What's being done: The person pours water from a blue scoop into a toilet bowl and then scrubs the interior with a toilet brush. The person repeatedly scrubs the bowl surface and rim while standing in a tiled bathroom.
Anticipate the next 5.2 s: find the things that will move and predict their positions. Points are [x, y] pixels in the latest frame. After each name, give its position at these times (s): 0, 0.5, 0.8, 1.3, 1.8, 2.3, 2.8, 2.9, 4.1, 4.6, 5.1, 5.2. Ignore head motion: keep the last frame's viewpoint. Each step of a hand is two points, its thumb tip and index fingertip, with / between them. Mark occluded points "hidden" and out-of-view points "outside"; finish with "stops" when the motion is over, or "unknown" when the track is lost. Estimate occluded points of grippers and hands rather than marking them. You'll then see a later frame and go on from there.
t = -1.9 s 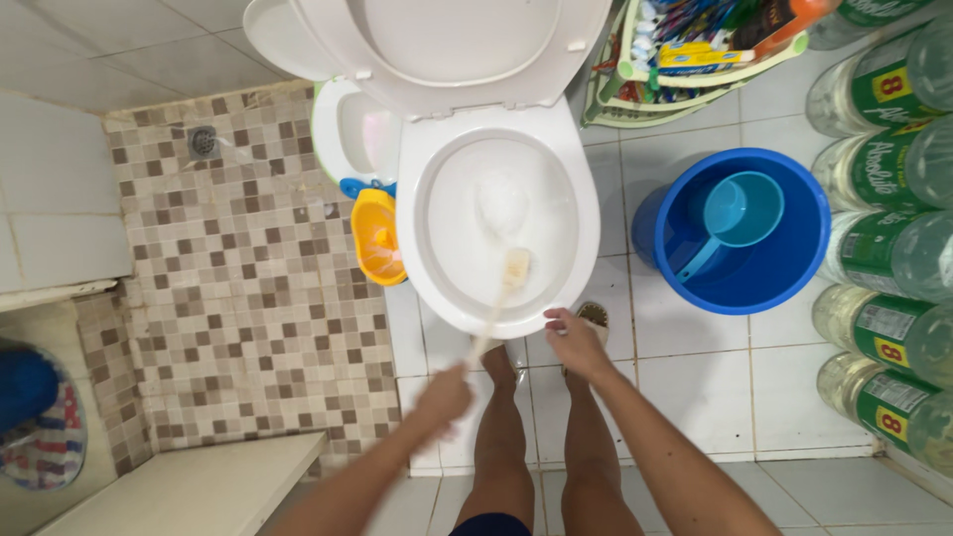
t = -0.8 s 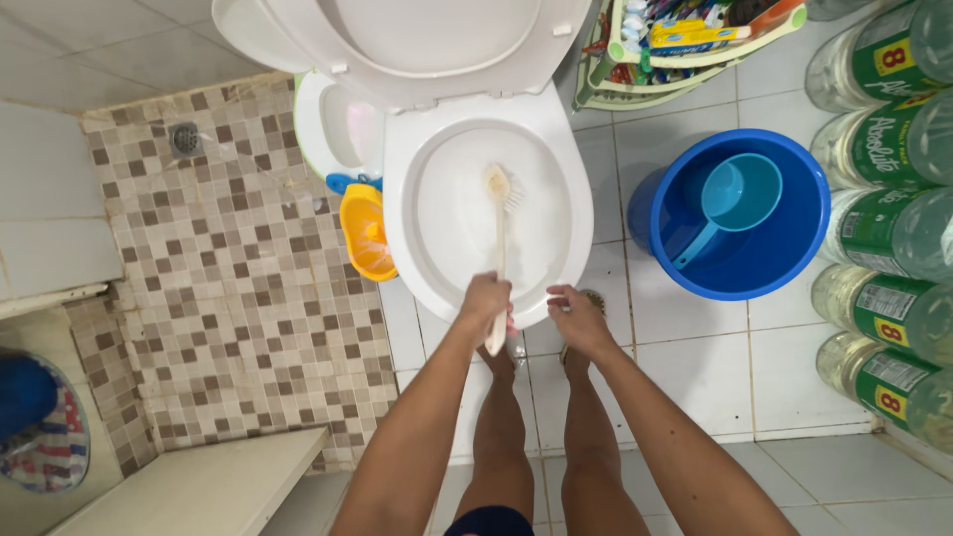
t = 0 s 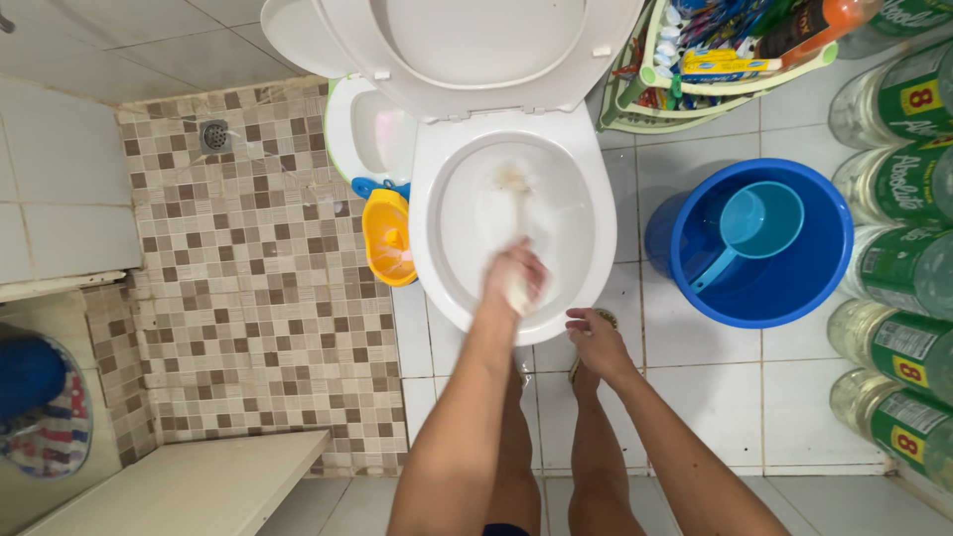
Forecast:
cream long-handled toilet brush: [518, 235] [516, 223] [480, 296] [450, 268] [518, 302] [456, 311] [399, 270] [392, 233] [485, 363] [481, 344] [562, 243] [587, 274]
left hand: [523, 253]/[527, 247] [530, 249]/[533, 234] [465, 345]/[461, 321] [431, 313]/[429, 300] [491, 359]/[489, 339] [431, 342]/[429, 326] [362, 298]/[367, 270] [362, 290]/[374, 255] [472, 385]/[468, 390] [479, 387]/[476, 390] [580, 255]/[583, 264] [582, 266]/[585, 268]
right hand: [570, 331]/[569, 313] [594, 312]/[591, 294] [591, 312]/[586, 295] [588, 315]/[587, 298] [573, 319]/[572, 304] [577, 322]/[575, 304] [580, 323]/[578, 305] [579, 323]/[578, 305] [609, 349]/[602, 330] [623, 349]/[617, 329] [618, 334]/[610, 315] [615, 330]/[609, 313]

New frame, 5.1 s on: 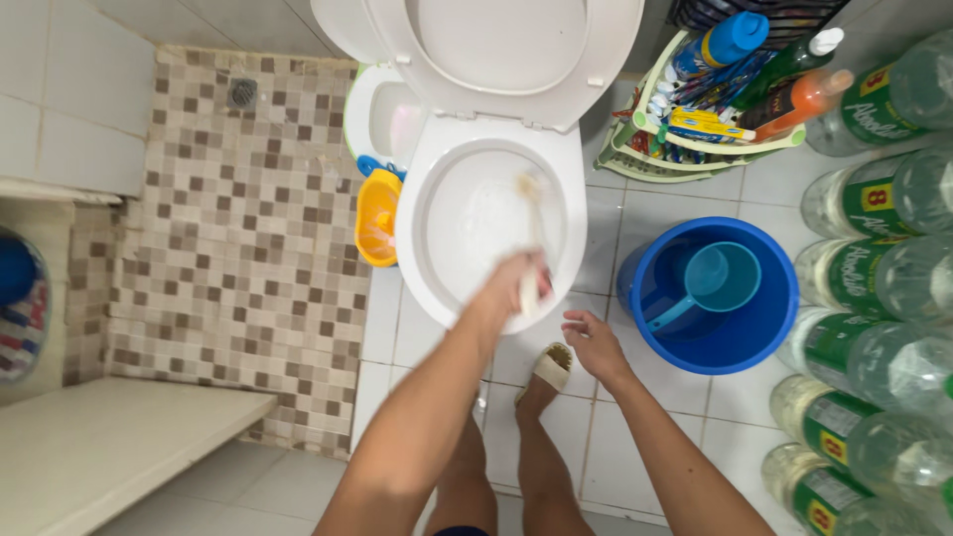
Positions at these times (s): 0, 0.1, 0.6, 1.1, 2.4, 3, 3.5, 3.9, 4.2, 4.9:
cream long-handled toilet brush: [533, 241] [550, 274] [491, 178] [498, 177] [420, 240] [494, 283] [493, 312] [443, 189] [452, 189] [455, 198]
left hand: [548, 256]/[548, 264] [548, 266]/[549, 267] [465, 184]/[462, 179] [494, 173]/[491, 176] [389, 278]/[395, 259] [488, 295]/[493, 302] [491, 323]/[495, 323] [452, 185]/[466, 174] [469, 183]/[482, 180] [475, 200]/[496, 191]
right hand: [567, 334]/[564, 317] [565, 330]/[563, 315] [565, 316]/[565, 300] [557, 317]/[555, 301] [533, 307]/[534, 292] [523, 314]/[525, 300] [526, 313]/[527, 298] [532, 317]/[533, 303] [533, 317]/[534, 301] [547, 323]/[547, 306]

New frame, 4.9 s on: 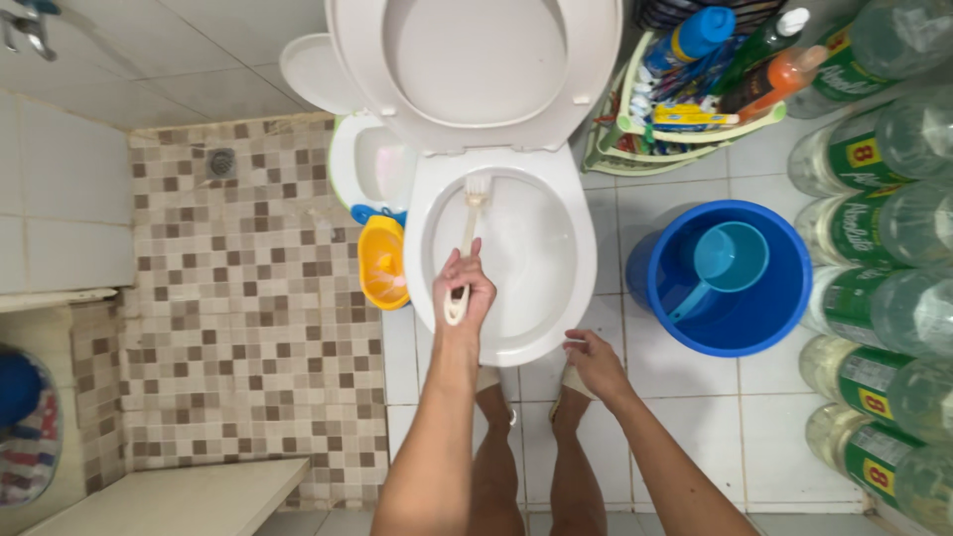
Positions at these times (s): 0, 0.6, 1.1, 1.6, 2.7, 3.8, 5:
cream long-handled toilet brush: [466, 247] [535, 275] [517, 307] [498, 312] [467, 263] [404, 273] [458, 367]
left hand: [486, 246]/[506, 233] [518, 271]/[539, 266] [509, 324]/[515, 325] [481, 314]/[495, 318] [462, 271]/[476, 254] [387, 301]/[384, 294] [438, 390]/[436, 391]
right hand: [577, 352]/[573, 333] [561, 336]/[558, 321] [551, 336]/[547, 320] [555, 338]/[554, 321] [553, 322]/[553, 306] [555, 327]/[552, 310] [560, 326]/[557, 310]

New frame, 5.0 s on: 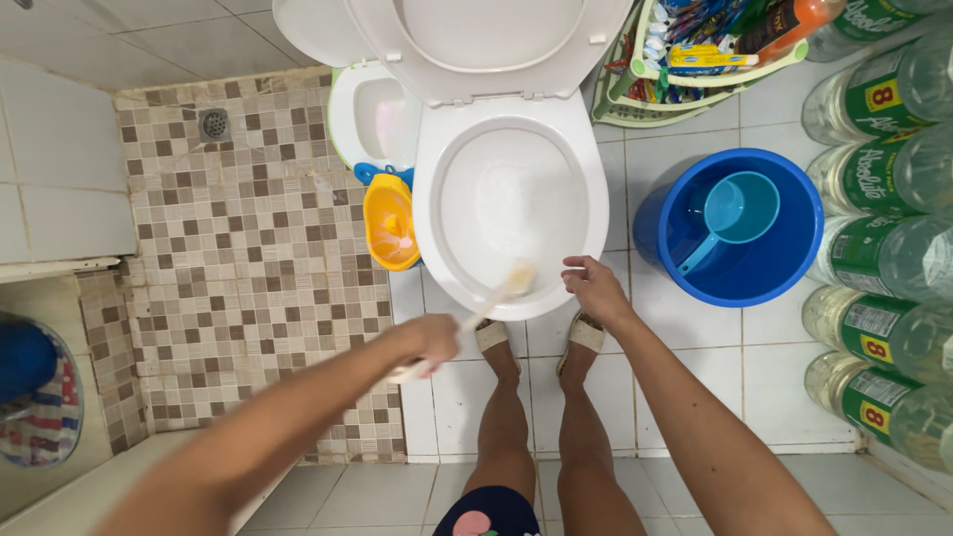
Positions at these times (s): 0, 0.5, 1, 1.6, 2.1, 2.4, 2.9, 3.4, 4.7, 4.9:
cream long-handled toilet brush: [468, 325] [556, 282] [501, 184] [497, 300] [472, 271] [458, 267] [506, 279] [531, 235] [507, 267] [497, 300]
left hand: [449, 348]/[446, 349] [562, 287]/[566, 282] [488, 182]/[499, 179] [486, 338]/[484, 313] [449, 286]/[448, 268] [429, 287]/[428, 273] [506, 307]/[503, 312] [544, 267]/[546, 270] [447, 276]/[453, 270] [439, 273]/[445, 266]
right hand: [571, 280]/[567, 264] [573, 283]/[570, 268] [586, 278]/[583, 262] [570, 284]/[566, 269] [583, 287]/[579, 272] [581, 285]/[578, 271] [570, 284]/[568, 270] [556, 285]/[551, 282] [513, 309]/[525, 282] [518, 336]/[525, 305]

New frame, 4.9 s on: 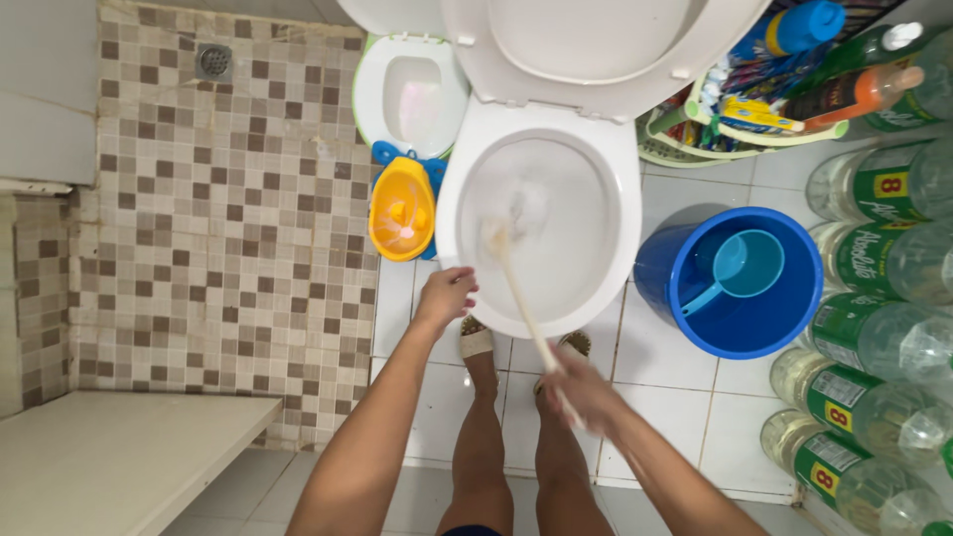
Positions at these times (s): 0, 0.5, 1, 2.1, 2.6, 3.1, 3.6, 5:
cream long-handled toilet brush: [527, 317] [539, 262] [533, 260] [514, 285] [517, 314] [545, 266] [592, 254] [546, 334]
left hand: [470, 278]/[473, 271] [475, 269]/[477, 261] [460, 266]/[464, 258] [462, 268]/[464, 257] [450, 273]/[453, 263] [456, 277]/[459, 267] [465, 290]/[468, 280] [473, 292]/[475, 282]
right hand: [547, 360]/[552, 327] [548, 310]/[547, 292] [535, 284]/[532, 290] [527, 328]/[538, 302] [534, 354]/[543, 321] [557, 335]/[567, 293] [650, 297]/[622, 261] [571, 374]/[567, 340]

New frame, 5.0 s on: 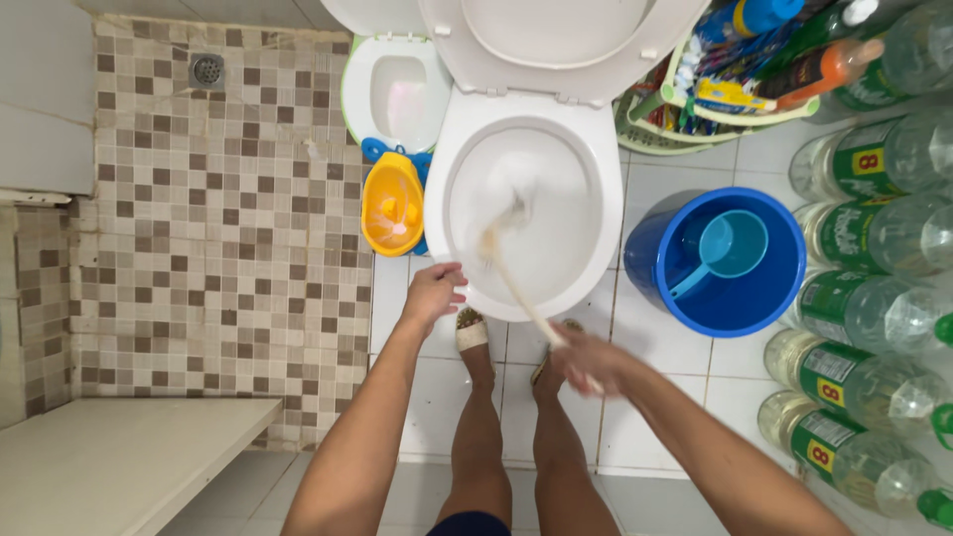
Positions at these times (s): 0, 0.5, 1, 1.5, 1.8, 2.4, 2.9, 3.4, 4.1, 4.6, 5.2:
cream long-handled toilet brush: [533, 313] [552, 308] [506, 299] [471, 295] [507, 251] [514, 260] [515, 264] [532, 233] [514, 245] [515, 233] [530, 226]
left hand: [461, 273]/[463, 265] [467, 273]/[469, 266] [515, 319]/[519, 335] [455, 342]/[452, 316] [504, 288]/[500, 293] [513, 294]/[508, 291] [519, 279]/[510, 280] [526, 241]/[532, 245] [508, 251]/[509, 251] [503, 265]/[502, 266] [540, 247]/[538, 250]
right hand: [558, 348]/[555, 319] [577, 352]/[572, 319] [495, 348]/[488, 343] [600, 290]/[591, 277] [617, 279]/[606, 266] [607, 265]/[596, 252] [583, 242]/[576, 229] [582, 245]/[577, 231] [583, 243]/[580, 233] [580, 246]/[578, 235] [591, 245]/[586, 233]

